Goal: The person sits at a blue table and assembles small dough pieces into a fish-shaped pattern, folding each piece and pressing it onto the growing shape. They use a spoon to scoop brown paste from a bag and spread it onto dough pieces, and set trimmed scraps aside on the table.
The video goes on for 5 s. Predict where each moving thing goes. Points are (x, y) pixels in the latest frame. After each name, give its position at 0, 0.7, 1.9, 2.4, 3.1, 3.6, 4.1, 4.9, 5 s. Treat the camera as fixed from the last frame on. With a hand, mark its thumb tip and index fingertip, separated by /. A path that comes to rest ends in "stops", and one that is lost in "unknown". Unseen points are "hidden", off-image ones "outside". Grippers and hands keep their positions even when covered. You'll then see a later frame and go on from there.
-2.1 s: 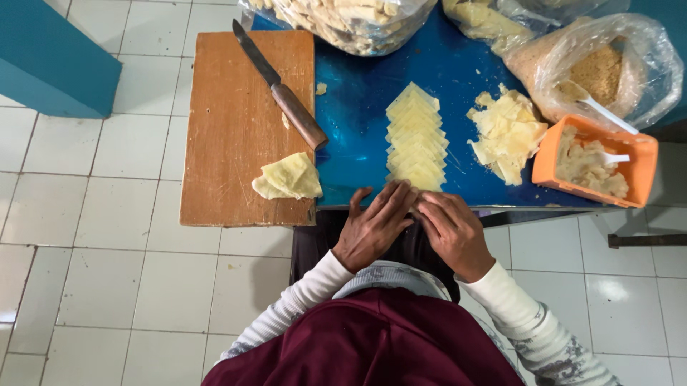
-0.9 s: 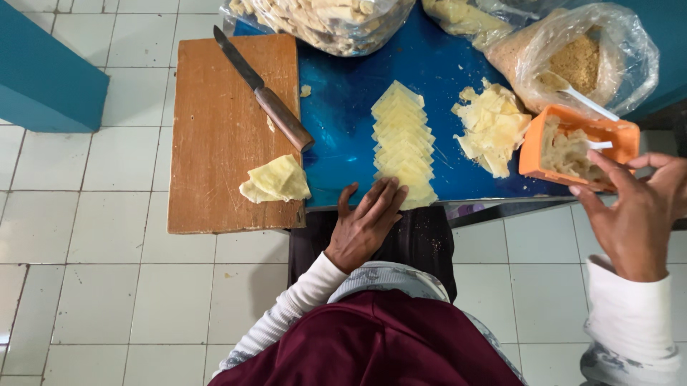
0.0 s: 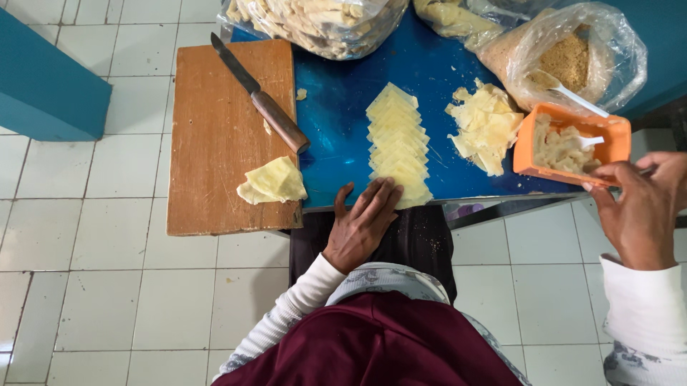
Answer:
left hand: (395, 216)/(400, 187) (389, 229)/(395, 202) (397, 230)/(397, 199) (386, 251)/(381, 218) (381, 244)/(370, 209) (387, 247)/(362, 202) (383, 243)/(362, 212) (384, 225)/(363, 187) (384, 222)/(363, 187)
right hand: (590, 192)/(609, 183) (588, 206)/(608, 202) (606, 212)/(614, 194) (442, 222)/(394, 204) (425, 221)/(381, 208) (428, 211)/(384, 189) (419, 200)/(375, 182) (428, 181)/(377, 168) (428, 173)/(380, 158)

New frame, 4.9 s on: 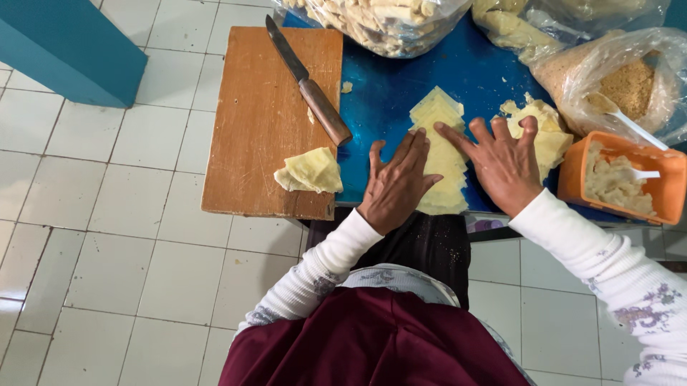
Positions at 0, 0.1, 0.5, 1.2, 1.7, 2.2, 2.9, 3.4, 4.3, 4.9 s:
left hand: (439, 178)/(425, 139) (439, 176)/(425, 138) (436, 171)/(424, 137) (421, 167)/(410, 134) (421, 166)/(409, 129) (430, 171)/(416, 133) (435, 175)/(420, 138) (439, 178)/(424, 141) (443, 177)/(428, 141) (430, 171)/(420, 155)
right hand: (486, 145)/(439, 125) (486, 138)/(442, 117) (594, 191)/(590, 161) (556, 203)/(576, 190) (461, 141)/(430, 126) (482, 136)/(428, 125) (471, 126)/(429, 101) (477, 122)/(435, 109) (502, 129)/(455, 115) (632, 133)/(625, 134)

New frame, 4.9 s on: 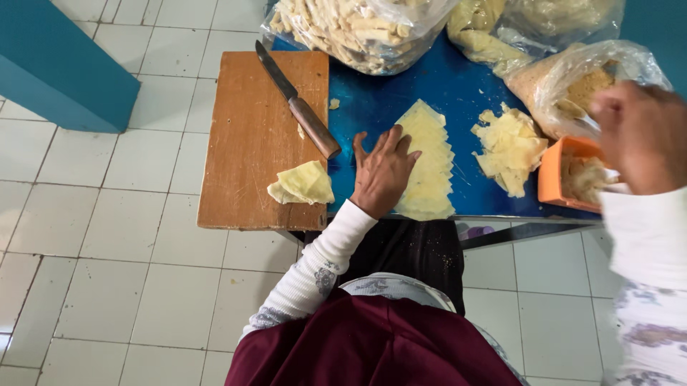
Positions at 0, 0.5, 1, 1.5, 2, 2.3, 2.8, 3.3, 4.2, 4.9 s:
long white plastic spoon: (580, 114) (599, 104) (581, 108) (588, 106) (438, 187) (425, 195) (421, 198) (448, 178) (548, 114) (548, 114)
thin yellow dough wrapper: (426, 206) (426, 206) (426, 206) (426, 206) (426, 206) (426, 206) (426, 206) (426, 206) (426, 206) (393, 193)
left hand: (417, 153)/(406, 140) (414, 165)/(405, 144) (402, 193)/(384, 182) (397, 191)/(383, 185) (387, 192)/(381, 190) (385, 198)/(382, 197) (391, 202)/(381, 192) (394, 210)/(392, 190) (392, 204)/(394, 195) (387, 190)/(389, 190)
right hand: (589, 106)/(584, 108) (620, 113)/(618, 112) (608, 124)/(602, 118) (612, 120)/(605, 119) (469, 195)/(459, 190) (451, 202)/(445, 195) (456, 209)/(442, 200) (478, 188)/(474, 179) (424, 217)/(432, 195) (409, 193)/(410, 187)

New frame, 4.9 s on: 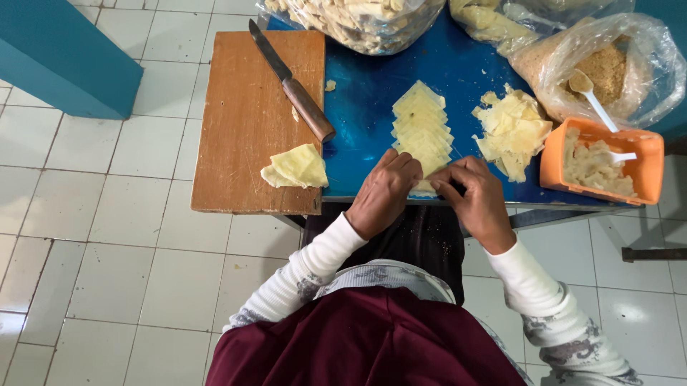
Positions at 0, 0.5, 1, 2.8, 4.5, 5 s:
thin yellow dough wrapper: (424, 184) (418, 192) (424, 181) (415, 174) (444, 169) (454, 174)
left hand: (412, 180)/(413, 180) (413, 198)/(412, 189) (415, 177)/(411, 178) (443, 210)/(440, 178) (468, 207)/(470, 170) (478, 210)/(481, 176)
right hand: (434, 184)/(435, 177) (423, 196)/(424, 188) (434, 180)/(430, 174) unknown

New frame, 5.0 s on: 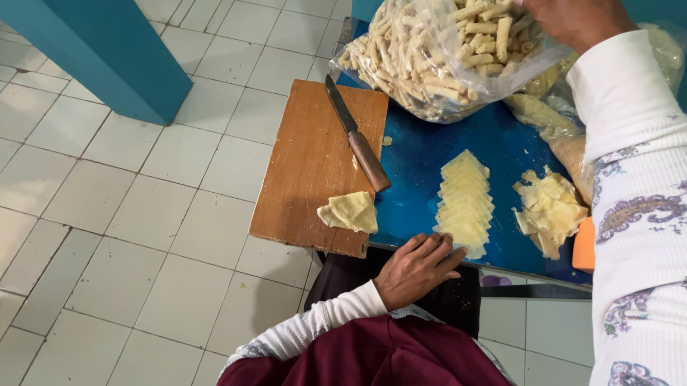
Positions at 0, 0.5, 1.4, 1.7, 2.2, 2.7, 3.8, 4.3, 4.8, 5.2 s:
thin yellow dough wrapper: (442, 237) (456, 236) (469, 242) (465, 239) (460, 231) (457, 228) (454, 222) (445, 210) hidden hidden
left hand: (457, 276)/(463, 246) (465, 259)/(472, 234) (470, 252)/(471, 244) (465, 249)/(466, 240) (461, 238)/(463, 230) (458, 234)/(458, 225) (455, 226)/(455, 218) (445, 213)/(439, 203) (432, 192)/(428, 183) (437, 195)/(436, 183)

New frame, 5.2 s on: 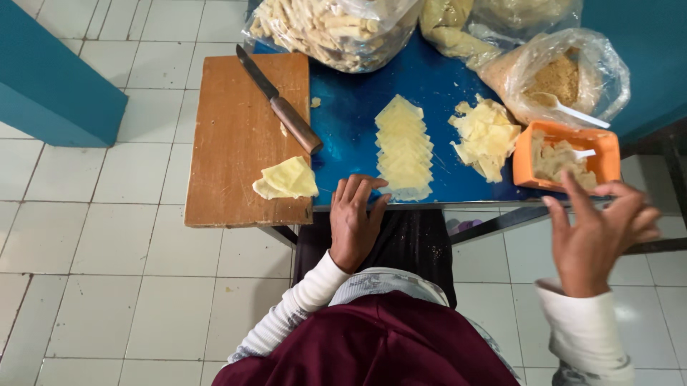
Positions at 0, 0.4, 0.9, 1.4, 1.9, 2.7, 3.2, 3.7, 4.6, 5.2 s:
long white plastic spoon: (567, 110) (567, 110) (585, 88) (567, 91) (557, 100) (443, 167) (431, 180) (532, 126) (565, 81) (565, 81)
left hand: (387, 198)/(383, 185) (392, 188)/(387, 174) (397, 179)/(384, 160) (393, 178)/(380, 159) (396, 174)/(381, 162) (389, 177)/(376, 167) (390, 177)/(387, 175) (399, 174)/(396, 172) (410, 188)/(409, 164) (413, 188)/(413, 164)
right hand: (544, 201)/(564, 181) (561, 170)/(582, 167) (612, 104)/(609, 102) (597, 101)/(594, 97) (582, 112)/(576, 103) (467, 167)/(460, 159) (459, 187)/(450, 178) (552, 144)/(548, 143) (438, 177)/(441, 173) (429, 177)/(425, 170)

